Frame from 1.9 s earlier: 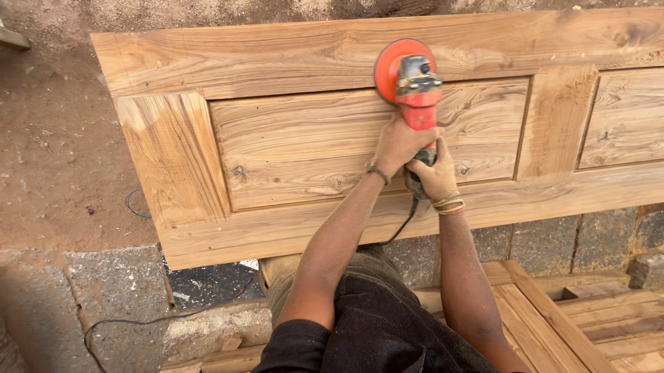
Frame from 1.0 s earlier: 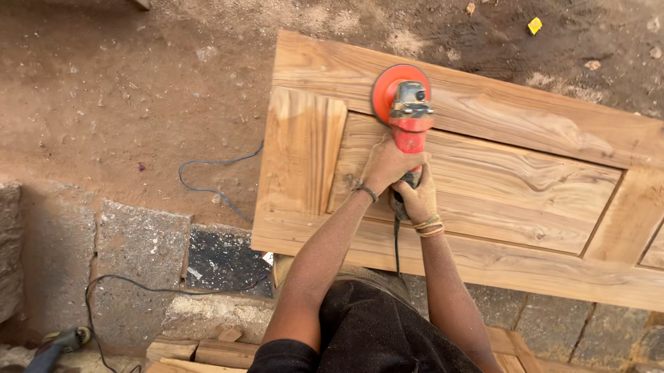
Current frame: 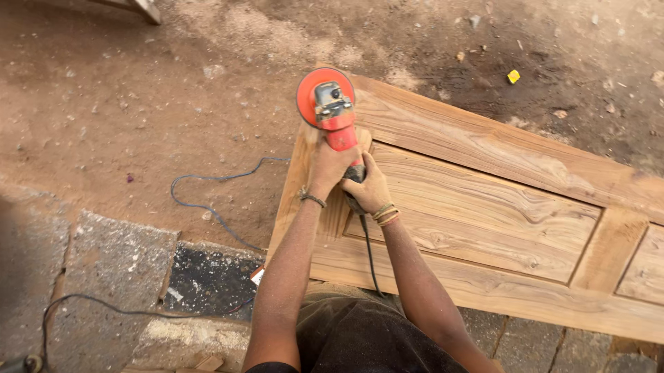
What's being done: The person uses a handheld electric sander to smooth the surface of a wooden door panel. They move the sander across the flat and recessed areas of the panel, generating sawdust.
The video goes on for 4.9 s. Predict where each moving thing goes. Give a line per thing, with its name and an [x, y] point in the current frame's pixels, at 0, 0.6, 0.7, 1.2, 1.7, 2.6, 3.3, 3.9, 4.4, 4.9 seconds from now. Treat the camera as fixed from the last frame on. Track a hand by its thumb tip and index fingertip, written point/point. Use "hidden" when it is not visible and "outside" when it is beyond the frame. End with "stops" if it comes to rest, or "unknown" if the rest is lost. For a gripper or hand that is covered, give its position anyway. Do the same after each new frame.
red electric disc sander: [337, 123] [397, 145] [405, 149] [456, 161] [513, 178] [582, 196] [400, 131] [378, 118] [351, 106] [414, 120]
left hand: [361, 143]/[344, 130] [421, 172]/[391, 158] [429, 175]/[403, 162] [478, 190]/[448, 174] [531, 208]/[496, 192] [584, 225]/[554, 205] [417, 156]/[391, 141] [400, 146]/[376, 136] [376, 131]/[355, 125] [437, 150]/[409, 135]
right hand: [341, 180]/[358, 150] [394, 200]/[407, 176] [402, 204]/[416, 179] [447, 213]/[459, 194] [498, 225]/[509, 210] [559, 229]/[566, 217] [392, 184]/[403, 165] [372, 171]/[386, 151] [355, 165]/[372, 136] [408, 177]/[426, 154]

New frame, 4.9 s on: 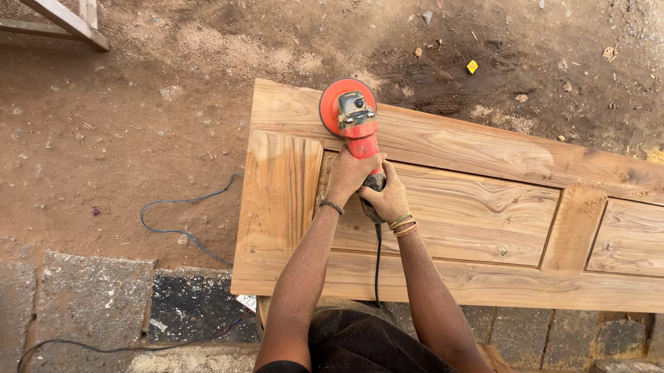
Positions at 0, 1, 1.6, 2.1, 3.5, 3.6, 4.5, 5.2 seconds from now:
red electric disc sander: [358, 131] [467, 153] [543, 169] [558, 183] [478, 166] [512, 174] [363, 165] [321, 164]
left hand: [383, 158]/[357, 145] [491, 178]/[457, 165] [558, 196]/[526, 181] [565, 213]/[533, 200] [498, 193]/[479, 188] [527, 202]/[507, 195] [379, 191]/[365, 180] [344, 185]/[329, 178]
right hand: [358, 188]/[376, 162] [462, 203]/[475, 181] [531, 211]/[537, 199] [541, 221]/[546, 211] [470, 216]/[486, 195] [499, 221]/[509, 206] [359, 218]/[374, 195] [322, 216]/[337, 191]

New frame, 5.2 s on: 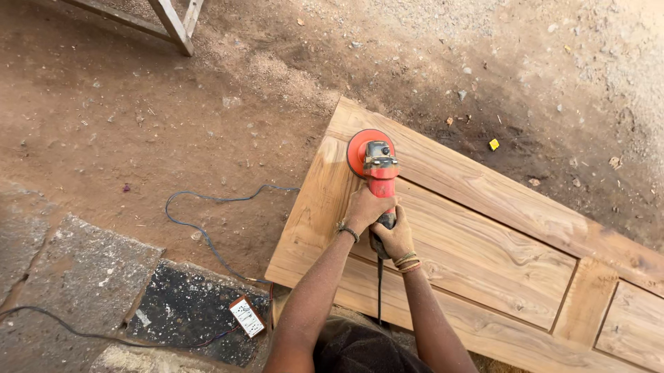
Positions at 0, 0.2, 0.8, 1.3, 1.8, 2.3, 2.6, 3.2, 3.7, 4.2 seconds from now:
red electric disc sander: [380, 175] [363, 165] [395, 182] [441, 206] [447, 199] [361, 148] [400, 168] [384, 142] [462, 174] [539, 219]
left hand: [397, 197]/[380, 190] [382, 188]/[367, 183] [417, 205]/[393, 192] [459, 232]/[439, 223] [457, 226]/[441, 215] [383, 173]/[367, 168] [417, 193]/[393, 177] [404, 164]/[385, 162] [484, 199]/[458, 192] [561, 244]/[527, 231]
right hand: [372, 220]/[387, 203] [360, 215]/[374, 196] [392, 231]/[408, 210] [437, 254]/[449, 237] [432, 243]/[443, 233] [368, 202]/[382, 180] [392, 214]/[404, 201] [383, 192]/[397, 175] [454, 221]/[465, 207] [529, 260]/[539, 247]

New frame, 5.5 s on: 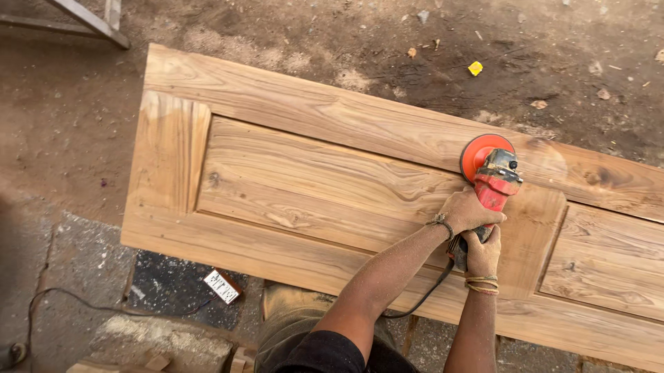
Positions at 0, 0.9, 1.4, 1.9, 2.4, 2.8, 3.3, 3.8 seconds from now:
red electric disc sander: [495, 183] [281, 143] [397, 173] [517, 202] [607, 231] [559, 229] [445, 198] [333, 165]
left hand: [503, 223]/[477, 203] [304, 161]/[299, 158] [420, 196]/[405, 189] [540, 232]/[515, 214] [624, 265]/[591, 243] [575, 263]/[543, 239] [464, 228]/[439, 212] [349, 192]/[332, 182]
right hand: [467, 229]/[479, 222] [289, 198]/[308, 172] [400, 228]/[417, 203] [505, 255]/[522, 238] [582, 276]/[592, 265] [534, 275]/[547, 264] [427, 248]/[447, 236] [326, 219]/[348, 202]

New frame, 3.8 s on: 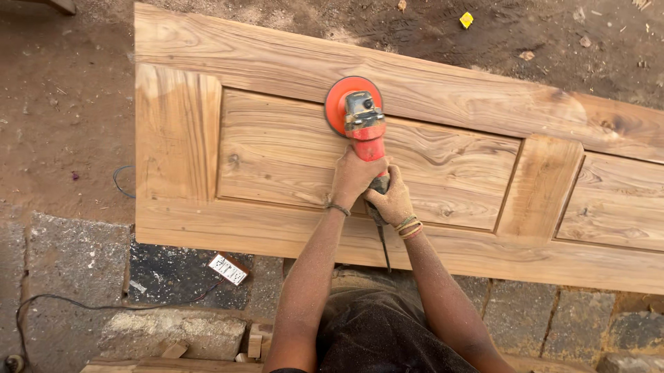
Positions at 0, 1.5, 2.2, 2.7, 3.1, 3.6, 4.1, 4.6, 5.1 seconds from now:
red electric disc sander: [365, 133] [507, 157] [584, 172] [633, 182] outside [587, 166] [414, 132] [461, 137] [581, 156]
left hand: [388, 159]/[363, 150] [536, 182]/[509, 175] [612, 201]/[579, 188] [657, 213]/[616, 193] outside/[645, 200] [606, 196]/[570, 181] [441, 150]/[429, 149] [484, 153]/[463, 148] [609, 180]/[580, 169]
right hand: [363, 190]/[381, 169] [505, 211]/[518, 188] [573, 223]/[585, 206] [616, 227]/[623, 217] [655, 228]/[661, 219] [570, 214]/[578, 200] [428, 186]/[437, 159] [474, 189]/[484, 148] [576, 208]/[591, 177]

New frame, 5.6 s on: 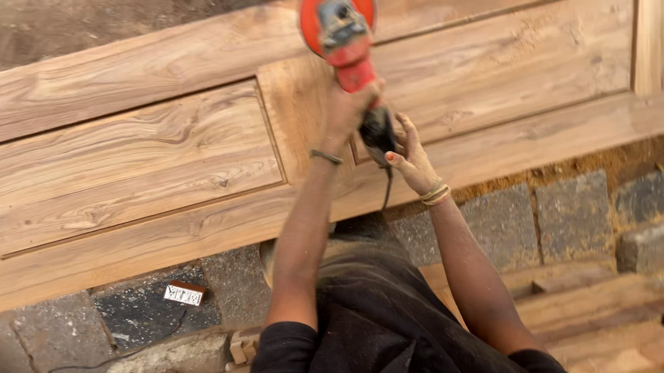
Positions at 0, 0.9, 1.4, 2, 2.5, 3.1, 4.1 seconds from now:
red electric disc sander: [351, 60] [191, 103] [272, 101] [294, 77] [173, 82] [247, 70] [373, 47]
left hand: [380, 83]/[366, 72] [220, 120]/[205, 90] [309, 131]/[291, 110] [328, 95]/[303, 88] [205, 94]/[206, 97] [280, 79]/[270, 81] [406, 62]/[389, 64]
right hand: [390, 154]/[404, 115] [285, 208]/[293, 194] [397, 182]/[397, 147] [319, 145]/[327, 92] [217, 141]/[214, 86] [284, 125]/[284, 76] [393, 109]/[403, 63]

